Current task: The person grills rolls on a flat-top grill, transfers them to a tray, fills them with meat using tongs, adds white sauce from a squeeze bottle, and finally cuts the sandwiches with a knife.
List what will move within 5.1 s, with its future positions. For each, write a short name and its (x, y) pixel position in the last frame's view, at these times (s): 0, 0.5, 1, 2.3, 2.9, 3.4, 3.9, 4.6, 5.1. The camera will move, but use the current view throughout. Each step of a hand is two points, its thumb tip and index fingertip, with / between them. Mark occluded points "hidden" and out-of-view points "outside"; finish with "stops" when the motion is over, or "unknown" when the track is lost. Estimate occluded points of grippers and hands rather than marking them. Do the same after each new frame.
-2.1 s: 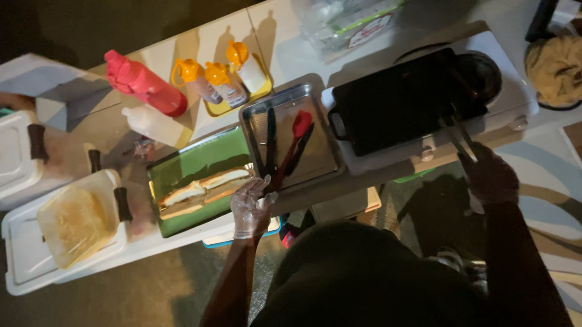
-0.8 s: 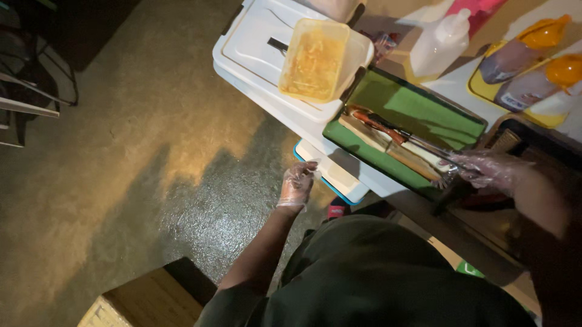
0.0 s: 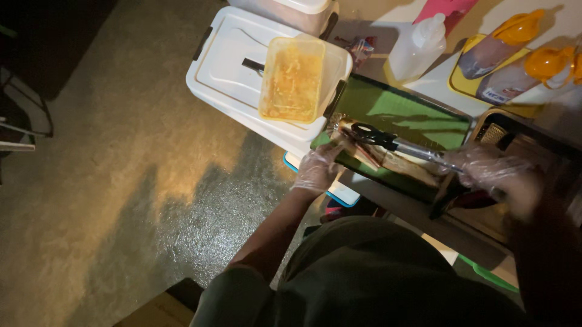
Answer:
metal tongs with black tips: (414, 151) (427, 156) (416, 142) (465, 153) (464, 153) (497, 144) outside outside (494, 167)
grilled sausage: (362, 140) (363, 131) (355, 125) (362, 133) stops
grilled sausage: hidden hidden hidden hidden hidden hidden outside outside (445, 144)
left hand: (339, 164)/(344, 146) (352, 148)/(349, 134) (339, 142)/(338, 138) (351, 148)/(349, 142) (350, 148)/(348, 144) (359, 153)/(367, 149) (422, 175)/(429, 163) (428, 192)/(441, 181) (332, 181)/(336, 167)
right hand: (446, 158)/(449, 170) (475, 179)/(476, 168) (453, 166)/(456, 149) (511, 184)/(496, 171) (506, 181)/(496, 171) (525, 179)/(533, 174) outside outside (550, 198)/(537, 187)

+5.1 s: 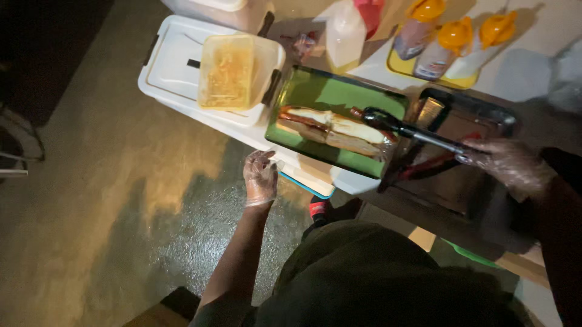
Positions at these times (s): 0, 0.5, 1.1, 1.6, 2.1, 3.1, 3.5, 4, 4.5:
metal tongs with black tips: (424, 136) (398, 144) (397, 143) (410, 131) (387, 137) (485, 170) (476, 196) (476, 169) (466, 187)
grilled sausage: (371, 120) (355, 140) (354, 139) (357, 136) (357, 138) (364, 140) stops
left hand: (272, 165)/(273, 151) (274, 167)/(274, 154) (277, 163)/(275, 153) (280, 163)/(280, 150) (306, 148)/(306, 133) (316, 145)/(318, 129) (345, 138)/(341, 140) (329, 138)/(325, 116) (314, 143)/(301, 145)
right hand: (472, 157)/(464, 150) (435, 162)/(431, 142) (436, 158)/(431, 143) (442, 152)/(437, 138) (425, 154)/(425, 139) (473, 219)/(477, 207) (452, 226)/(460, 223) (455, 201)/(467, 212) (532, 88)/(505, 81)

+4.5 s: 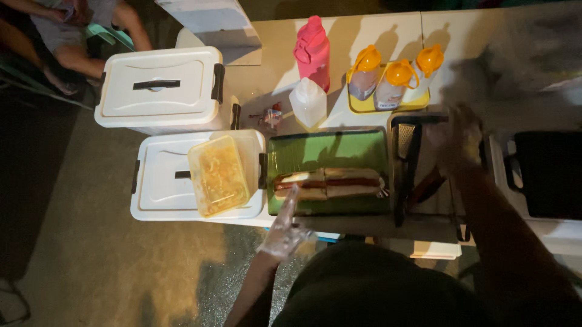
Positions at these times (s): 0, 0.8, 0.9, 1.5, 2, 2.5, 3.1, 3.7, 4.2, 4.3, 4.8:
white sauce squeeze bottle with orange cap: (422, 74) (439, 68) (454, 66) (439, 197) (454, 294) (430, 262) (405, 178) (430, 142) (425, 161) (420, 156) (449, 164)
left hand: (311, 214)/(306, 229) (288, 249)/(283, 217) (296, 244)/(285, 215) (448, 224)/(447, 206) (457, 306)/(463, 286) (429, 263)/(433, 256) (347, 263)/(339, 259) (344, 201)/(351, 193) (306, 184)/(343, 166) (299, 185)/(339, 161) (302, 178)/(351, 150)
right hand: (465, 108)/(441, 106) (422, 72)/(413, 68) (422, 75)/(414, 70) (441, 192)/(434, 170) (432, 281)/(436, 250) (424, 271)/(399, 248) (425, 178)/(411, 162) (453, 145)/(442, 126) (442, 165)/(430, 144) (444, 158)/(432, 138) (457, 113)/(446, 95)

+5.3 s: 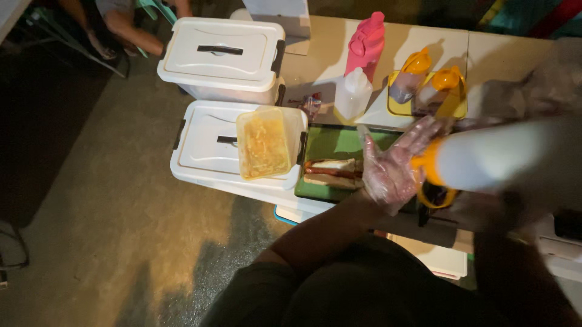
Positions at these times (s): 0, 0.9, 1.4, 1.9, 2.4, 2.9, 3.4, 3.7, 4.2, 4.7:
white sauce squeeze bottle with orange cap: (505, 156) (479, 151) (507, 157) (471, 132) (442, 169) (417, 175) (435, 165) (438, 165) (433, 168) (499, 157)
left hand: (360, 130)/(428, 117) (358, 132)/(424, 122) (350, 128)/(416, 110) (387, 128)/(423, 124) (396, 197)/(388, 194) (371, 200)/(368, 196) (388, 200)/(390, 198) (392, 196)/(393, 194) (397, 202)/(399, 193) (466, 190)/(460, 173)
right hand: (526, 133)/(514, 118) (555, 136)/(542, 119) (549, 142)/(535, 125) (474, 153)/(465, 144) (415, 177)/(418, 178) (398, 184)/(404, 185) (410, 169)/(415, 171) (410, 166)/(414, 169) (412, 163)/(415, 167) (510, 146)/(496, 147)

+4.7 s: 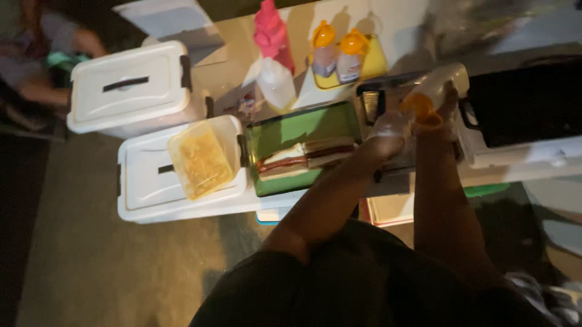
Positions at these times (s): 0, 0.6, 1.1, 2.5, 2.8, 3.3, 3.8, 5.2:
white sauce squeeze bottle with orange cap: (435, 93) (417, 100) (365, 132) (388, 137) (395, 101) (380, 122) (336, 111) (330, 110)
left hand: (414, 132)/(406, 118) (415, 133)/(400, 106) (386, 154)/(383, 115) (393, 162)/(392, 122) (352, 156)/(354, 148) (347, 188)/(348, 183) (339, 183)/(340, 178) (334, 185)/(336, 180)
right hand: (440, 78)/(429, 83) (427, 76)/(417, 81) (440, 86)/(431, 93) (384, 135)/(391, 138) (368, 125)/(375, 125) (352, 138)/(359, 133) (337, 134)/(343, 124) (326, 131)/(326, 111)

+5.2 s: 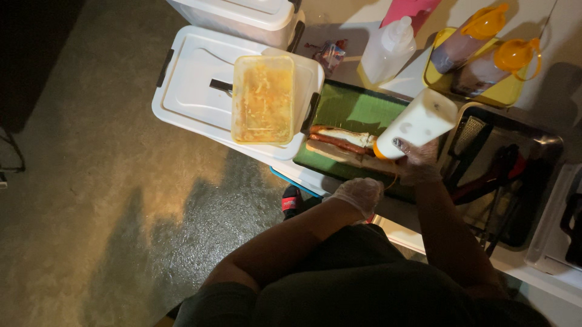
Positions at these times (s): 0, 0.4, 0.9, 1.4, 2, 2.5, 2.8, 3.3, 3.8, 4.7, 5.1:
white sauce squeeze bottle with orange cap: (416, 125) (416, 125) (418, 125) (418, 126) (442, 156) (505, 146) (451, 109) (409, 119) stops
black knife: (464, 165) (464, 165) (464, 165) (464, 165) (464, 165) (464, 165) (464, 165) (464, 165) (467, 166) (404, 187) (401, 181)
left hand: (372, 201)/(376, 196) (377, 196)/(377, 195) (376, 194)/(377, 195) (374, 198)/(376, 196) (461, 190)/(469, 183) (580, 139)/(578, 137) (506, 107)/(495, 77) (377, 161)/(372, 137) (402, 157)/(437, 158) (387, 168)/(388, 132) (386, 169)/(387, 131)
right hand: (394, 142)/(407, 120) (399, 143)/(412, 121) (397, 143)/(409, 123) (400, 142)/(412, 122) (425, 167)/(433, 148) (452, 155)/(471, 129) (425, 119)/(443, 95) (406, 135)/(421, 113) (441, 181)/(456, 181) (382, 232)/(396, 216) (378, 226)/(383, 218)

